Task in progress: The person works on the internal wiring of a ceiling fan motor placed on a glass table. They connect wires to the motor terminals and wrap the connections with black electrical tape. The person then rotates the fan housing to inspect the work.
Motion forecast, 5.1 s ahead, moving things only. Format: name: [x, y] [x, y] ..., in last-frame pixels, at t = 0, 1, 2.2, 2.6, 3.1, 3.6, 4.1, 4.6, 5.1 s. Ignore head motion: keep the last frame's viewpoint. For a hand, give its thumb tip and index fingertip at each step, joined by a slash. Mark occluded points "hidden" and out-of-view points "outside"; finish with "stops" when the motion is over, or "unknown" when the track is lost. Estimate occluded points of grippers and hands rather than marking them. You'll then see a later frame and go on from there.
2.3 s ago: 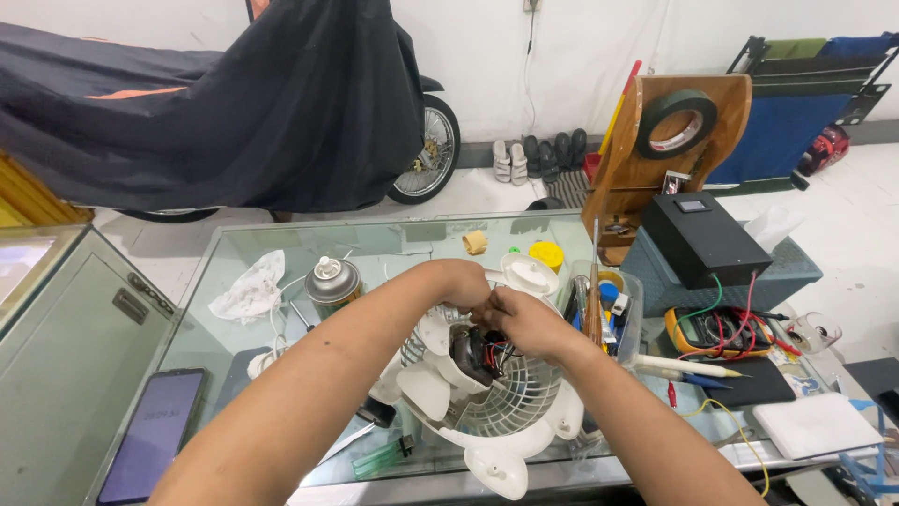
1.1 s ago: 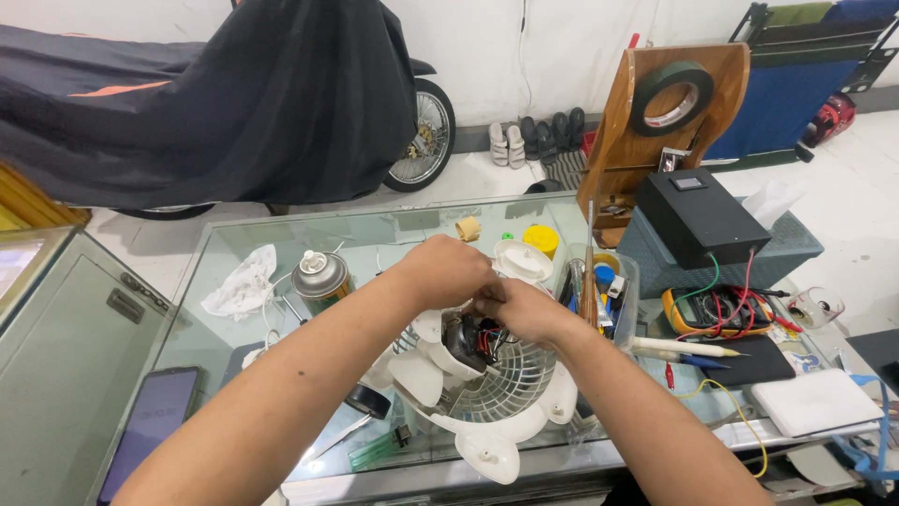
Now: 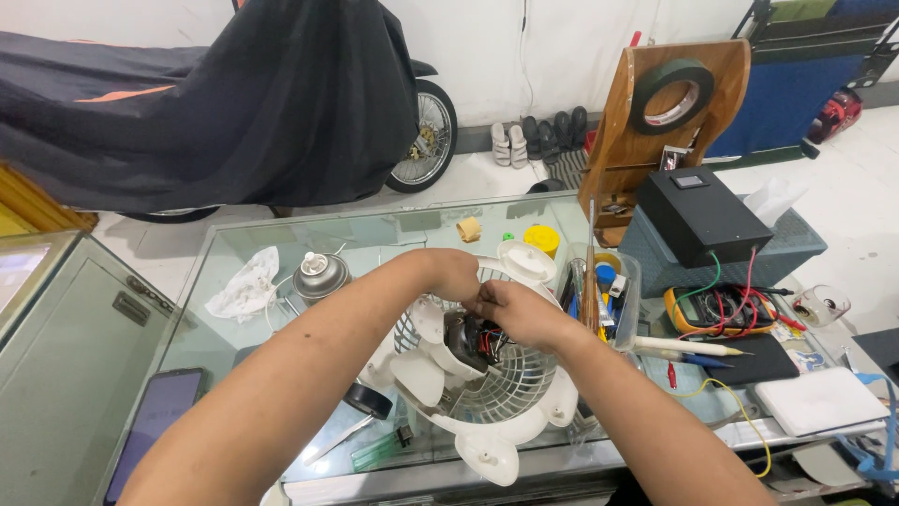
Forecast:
left hand: [477, 294]/[463, 300] [468, 281]/[483, 291] [458, 274]/[493, 286] [463, 283]/[488, 297] [466, 294]/[460, 297] [471, 289]/[462, 298] [462, 286]/[477, 293] [465, 294]/[458, 301] [458, 285]/[479, 287]

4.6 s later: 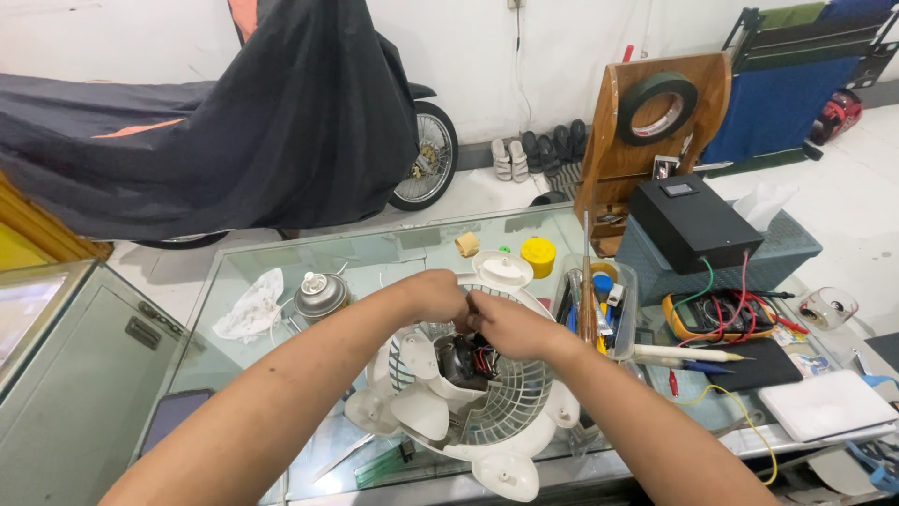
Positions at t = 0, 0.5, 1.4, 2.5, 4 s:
left hand: [462, 310]/[455, 317] [453, 302]/[473, 303] [449, 297]/[460, 295] [460, 296]/[449, 309] [446, 294]/[466, 294]

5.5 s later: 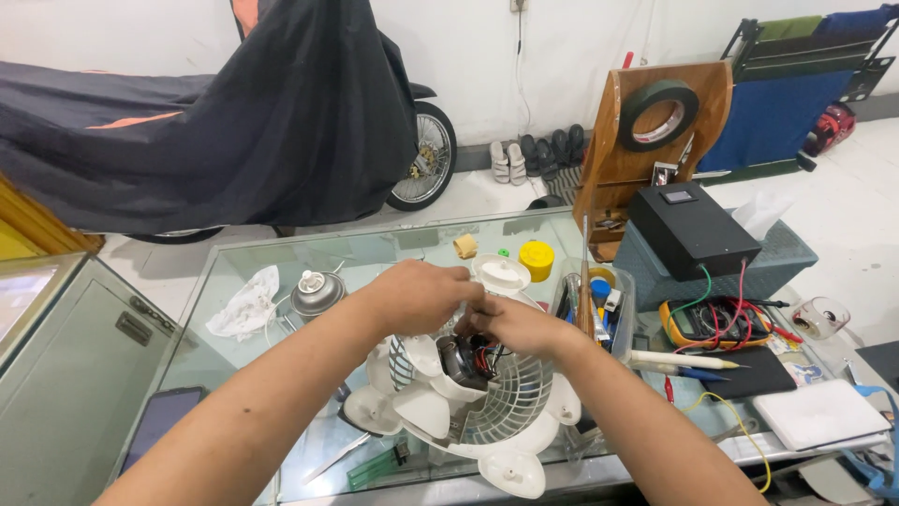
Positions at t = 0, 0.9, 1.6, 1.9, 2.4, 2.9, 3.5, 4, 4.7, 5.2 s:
left hand: [446, 303]/[471, 301] [468, 313]/[461, 317] [447, 300]/[472, 310] [452, 304]/[465, 307] [468, 314]/[449, 318] [445, 304]/[463, 297] [463, 309]/[460, 311] [455, 306]/[451, 310] [468, 316]/[460, 321] [461, 297]/[443, 308]

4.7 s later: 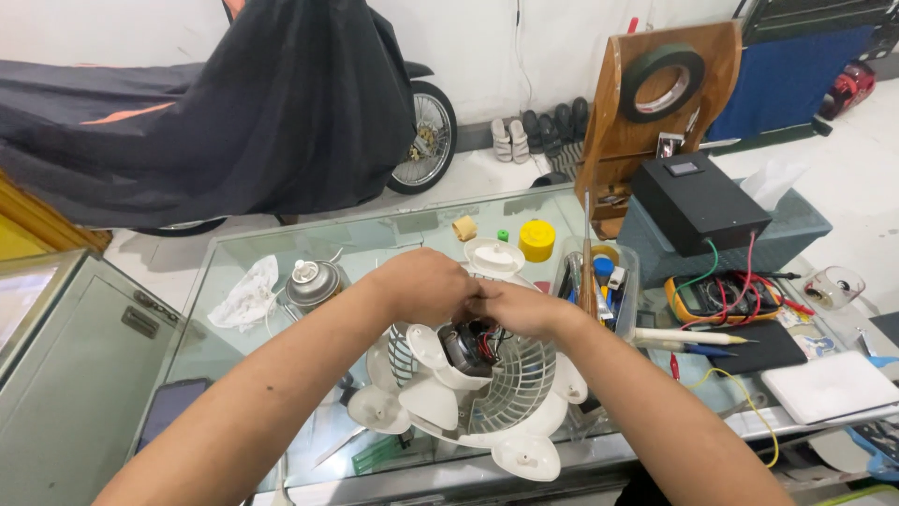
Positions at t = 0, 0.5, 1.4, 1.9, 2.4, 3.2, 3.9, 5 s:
white fan grille housing: [475, 365] [471, 361] [446, 349] [435, 347] [434, 352] [432, 354] [437, 348] [457, 350]
fan motor with white blades: [454, 360] [450, 359] [443, 381] [447, 383] [473, 332] [456, 358] [456, 359] [448, 383]
left hand: [465, 299]/[457, 304] [456, 280]/[440, 292] [382, 433]/[389, 418] [393, 478]/[397, 432] [394, 477]/[399, 432] [396, 485]/[401, 438] [400, 482]/[399, 437] [431, 476]/[402, 429]
right hand: [455, 306]/[443, 304] [462, 305]/[451, 310] [454, 397]/[420, 352] [431, 401]/[430, 360] [469, 316]/[471, 281] [441, 339]/[436, 313] [463, 364]/[446, 309] [472, 395]/[442, 364]

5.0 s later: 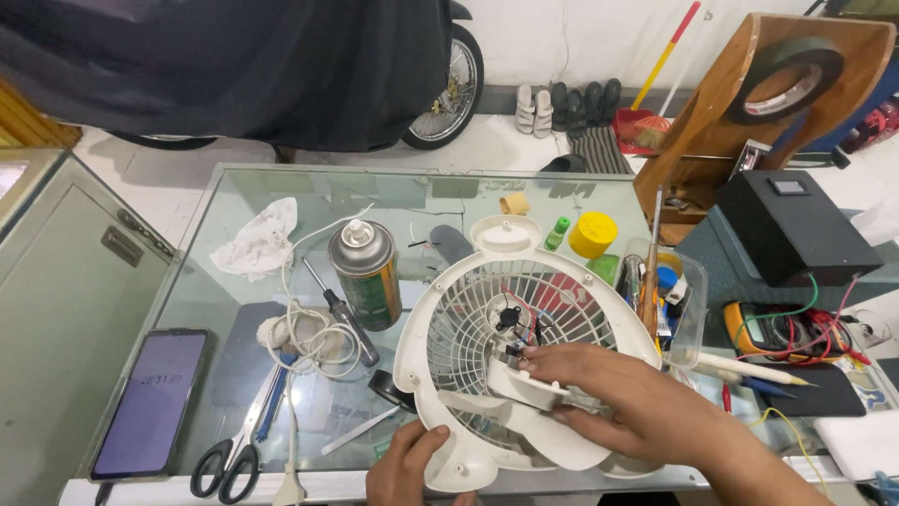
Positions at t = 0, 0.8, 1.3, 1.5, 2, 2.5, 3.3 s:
black electrical tape roll: [392, 391] [392, 391] [370, 385] [334, 388] [550, 480] [600, 471] [631, 463]
left hand: [476, 485]/[444, 427] [361, 476]/[343, 450] [356, 396]/[353, 371] [322, 405]/[310, 375] [520, 471]/[523, 412] outside/[563, 455] outside/[597, 453]
right hand: [560, 417]/[527, 375] [669, 411]/[632, 382] [722, 446]/[694, 426] outside/[592, 484] outside/[555, 439] outside/[585, 401] [709, 461]/[619, 410]

